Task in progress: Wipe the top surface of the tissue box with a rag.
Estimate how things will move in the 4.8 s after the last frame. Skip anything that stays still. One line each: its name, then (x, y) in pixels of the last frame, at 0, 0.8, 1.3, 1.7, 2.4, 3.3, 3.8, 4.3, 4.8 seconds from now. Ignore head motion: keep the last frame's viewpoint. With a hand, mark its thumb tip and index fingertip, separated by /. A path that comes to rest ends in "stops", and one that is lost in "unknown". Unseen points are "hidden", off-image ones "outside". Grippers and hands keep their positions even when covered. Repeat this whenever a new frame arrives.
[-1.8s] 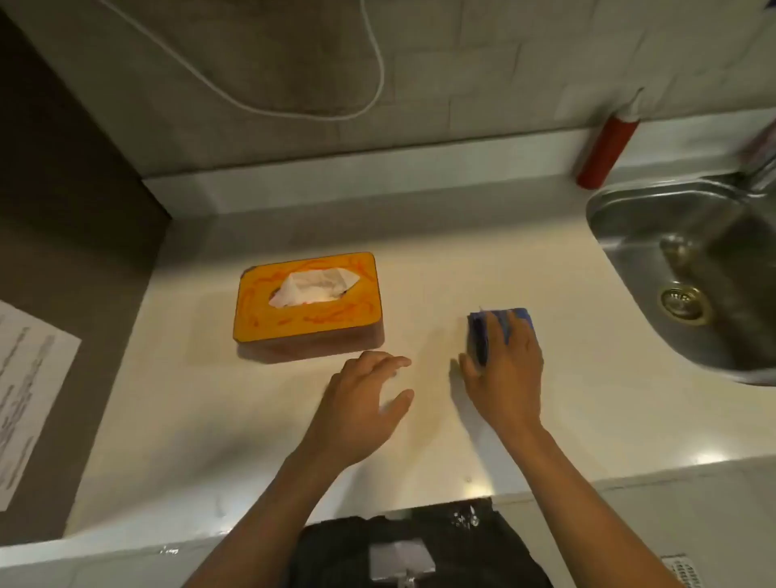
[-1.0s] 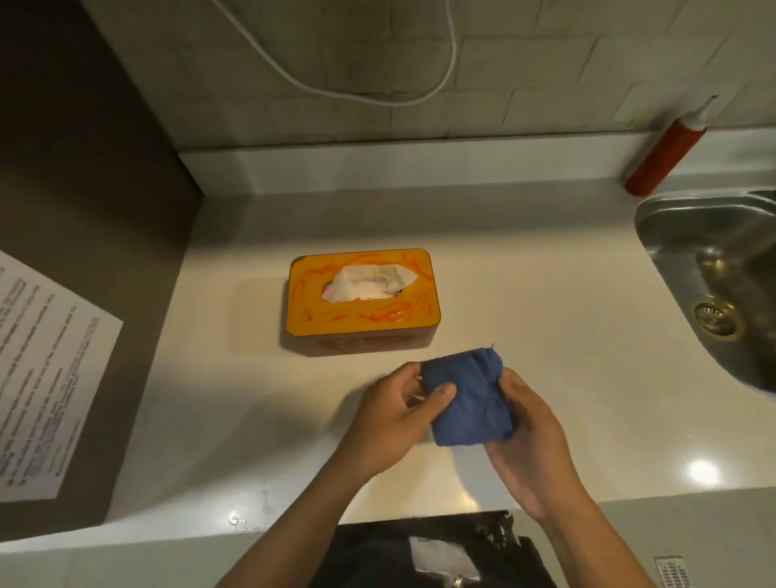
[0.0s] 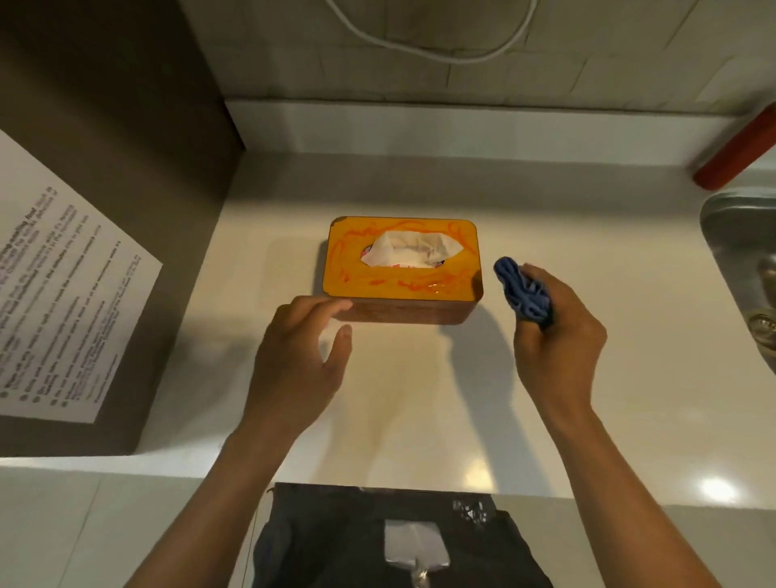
blue rag: (524, 291) (474, 292) (471, 305) (465, 310) (460, 289) (473, 301) (450, 301) (442, 296) (441, 296)
left hand: (346, 326)/(344, 307) (376, 335)/(358, 300) (371, 338)/(359, 300) (367, 339)/(359, 300) (383, 344)/(372, 303) (398, 341)/(385, 303) (385, 339)/(382, 300) (381, 338)/(381, 298) (369, 339)/(380, 300)
right hand: (529, 314)/(526, 271) (489, 321)/(479, 271) (485, 335)/(472, 286) (470, 349)/(458, 298) (461, 308)/(458, 274) (476, 326)/(468, 290) (454, 322)/(444, 291) (449, 315)/(436, 283) (448, 315)/(434, 282)

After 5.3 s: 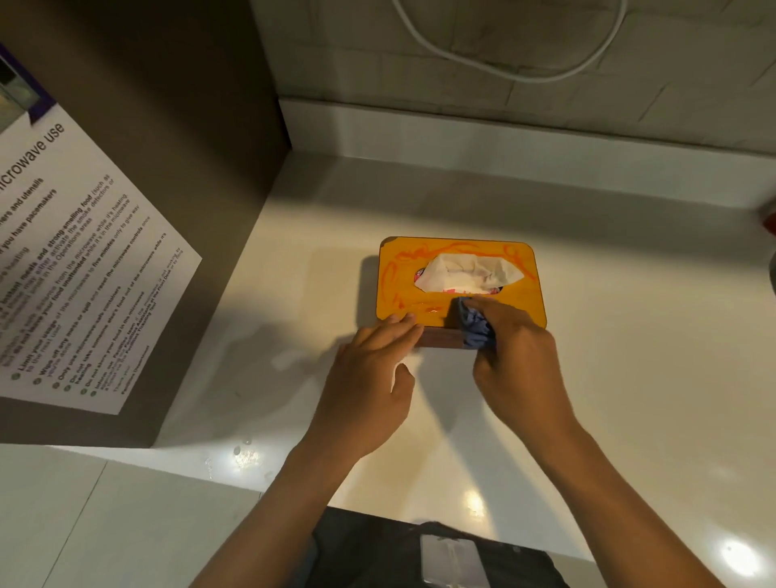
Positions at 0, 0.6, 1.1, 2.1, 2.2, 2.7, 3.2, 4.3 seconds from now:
blue rag: (475, 324) (447, 321) (438, 323) (427, 325) (450, 321) (435, 311) (434, 304) (401, 317)
left hand: (406, 362)/(418, 318) (381, 366)/(381, 326) (378, 367)/(381, 327) (372, 357)/(381, 328) (371, 358)/(381, 328) (368, 356)/(376, 324) (370, 369)/(376, 325) (370, 367)/(382, 328)
right hand: (482, 343)/(466, 306) (450, 334)/(441, 305) (442, 339)/(434, 305) (437, 344)/(422, 317) (452, 341)/(442, 307) (438, 325)/(434, 296) (434, 311)/(435, 285) (410, 335)/(396, 309)

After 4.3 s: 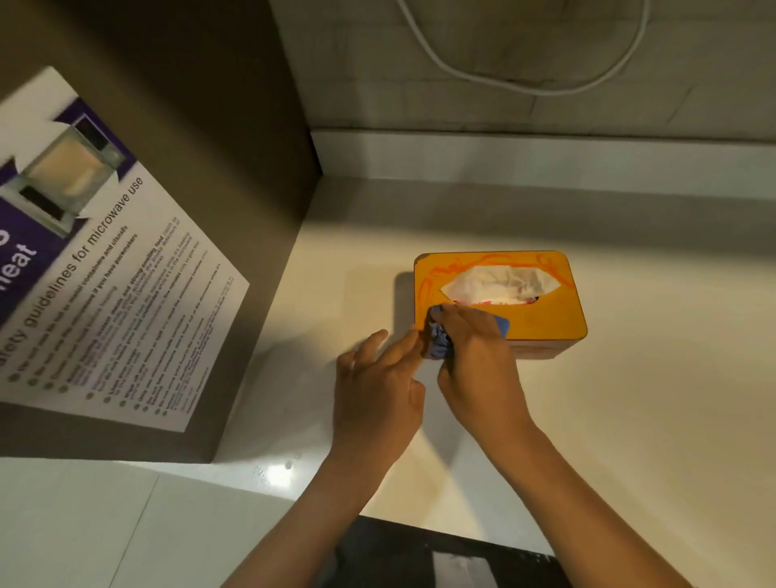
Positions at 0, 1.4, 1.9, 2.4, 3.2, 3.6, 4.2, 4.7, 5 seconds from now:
blue rag: (441, 332) (453, 320) (458, 340) (450, 340) (601, 346) (609, 350) (593, 313) (594, 270) (597, 337)
orange-topped tissue box: (500, 301) (500, 301) (500, 301) (500, 301) (500, 301) (504, 306) (486, 308) (488, 318) (488, 319)
left hand: (413, 382)/(422, 343) (407, 315)/(405, 323) (419, 316)/(417, 324) (418, 314)/(417, 323) (410, 258)/(415, 243) (416, 271)/(427, 254) (405, 307)/(406, 285) (420, 394)/(426, 375) (426, 402)/(431, 376)
right hand: (451, 349)/(436, 324) (459, 338)/(447, 299) (469, 360)/(446, 336) (469, 357)/(440, 336) (601, 336)/(611, 300) (612, 342)/(622, 309) (597, 307)/(603, 279) (598, 261)/(593, 239) (623, 321)/(606, 295)

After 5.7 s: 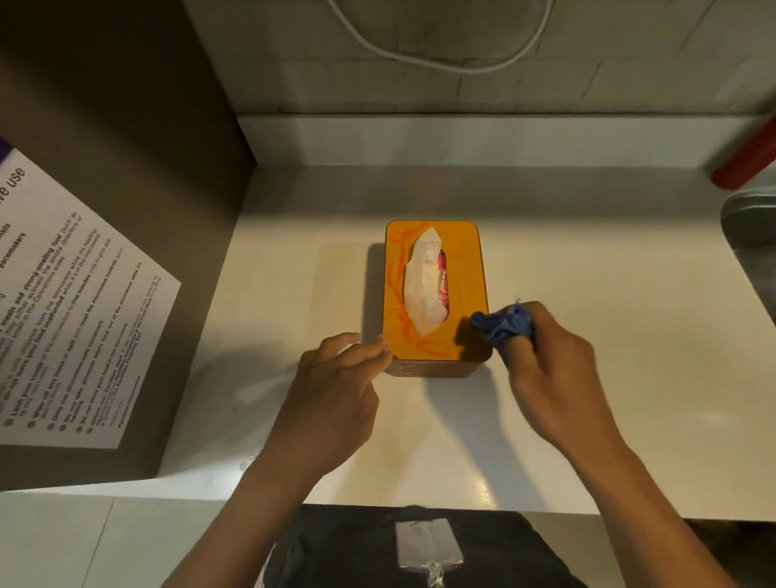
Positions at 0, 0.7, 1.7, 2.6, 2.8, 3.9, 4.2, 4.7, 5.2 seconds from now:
blue rag: (504, 325) (464, 349) (467, 340) (420, 340) (416, 332) (396, 327) (385, 336) (410, 390) (402, 373)
left hand: (375, 384)/(390, 353) (357, 376)/(390, 346) (354, 376)/(393, 339) (347, 376)/(391, 340) (346, 377)/(392, 339) (350, 401)/(382, 354) (350, 402)/(381, 354) (323, 389)/(343, 371) (331, 407)/(379, 349)
right hand: (514, 334)/(496, 333) (475, 368)/(468, 353) (477, 356)/(466, 347) (416, 358)/(424, 330) (411, 343)/(425, 311) (392, 337)/(410, 302) (387, 344)/(389, 326) (419, 367)/(401, 334) (424, 352)/(408, 328)

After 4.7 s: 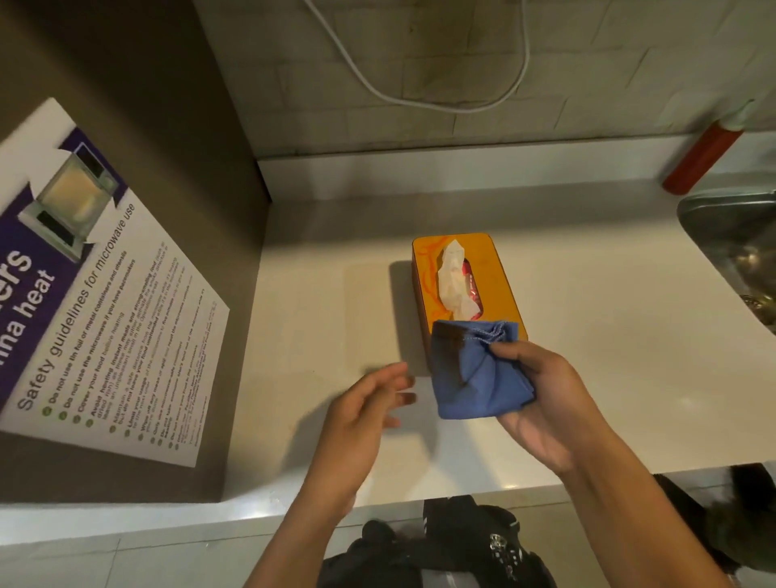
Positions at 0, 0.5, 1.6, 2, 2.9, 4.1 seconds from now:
blue rag: (479, 369) (472, 353) (387, 242) (445, 218) (438, 224) (422, 244)
left hand: (390, 385)/(407, 365) (422, 385)/(443, 338) (382, 250)/(380, 247) (439, 214)/(436, 217) (427, 244)/(452, 215) (405, 270)/(430, 239)
right hand: (486, 346)/(462, 323) (486, 335)/(469, 316) (489, 296)/(487, 274) (476, 344)/(484, 288) (484, 359)/(486, 299) (478, 350)/(483, 294)

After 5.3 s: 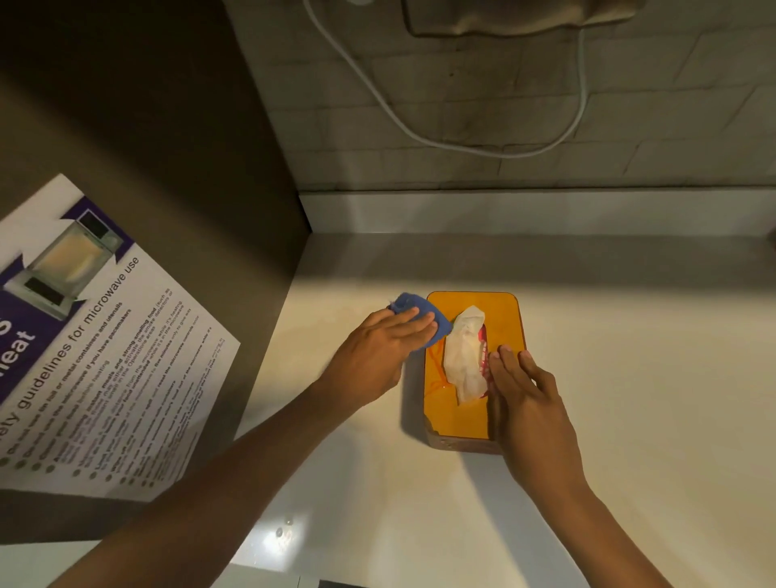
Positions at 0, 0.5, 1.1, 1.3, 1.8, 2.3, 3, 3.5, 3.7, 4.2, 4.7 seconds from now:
blue rag: (421, 318) (421, 322) (426, 319) (423, 324) (424, 324) (427, 326) (429, 326) (418, 338) (428, 330) (426, 345) (418, 358)
left hand: (410, 351)/(431, 317) (410, 354)/(432, 318) (422, 348)/(437, 310) (422, 353)/(439, 314) (418, 354)/(436, 315) (418, 352)/(438, 314) (407, 364)/(430, 336) (390, 381)/(409, 347) (421, 355)/(439, 326) (422, 373)/(444, 337) (402, 378)/(414, 362)
right hand: (480, 434)/(496, 368) (482, 436)/(496, 369) (482, 431)/(495, 367) (500, 372)/(496, 350) (444, 366)/(467, 349) (489, 381)/(491, 345) (489, 375)/(491, 350) (488, 376)/(492, 352) (488, 378)/(492, 352) (488, 378)/(493, 353) (494, 372)/(492, 349)

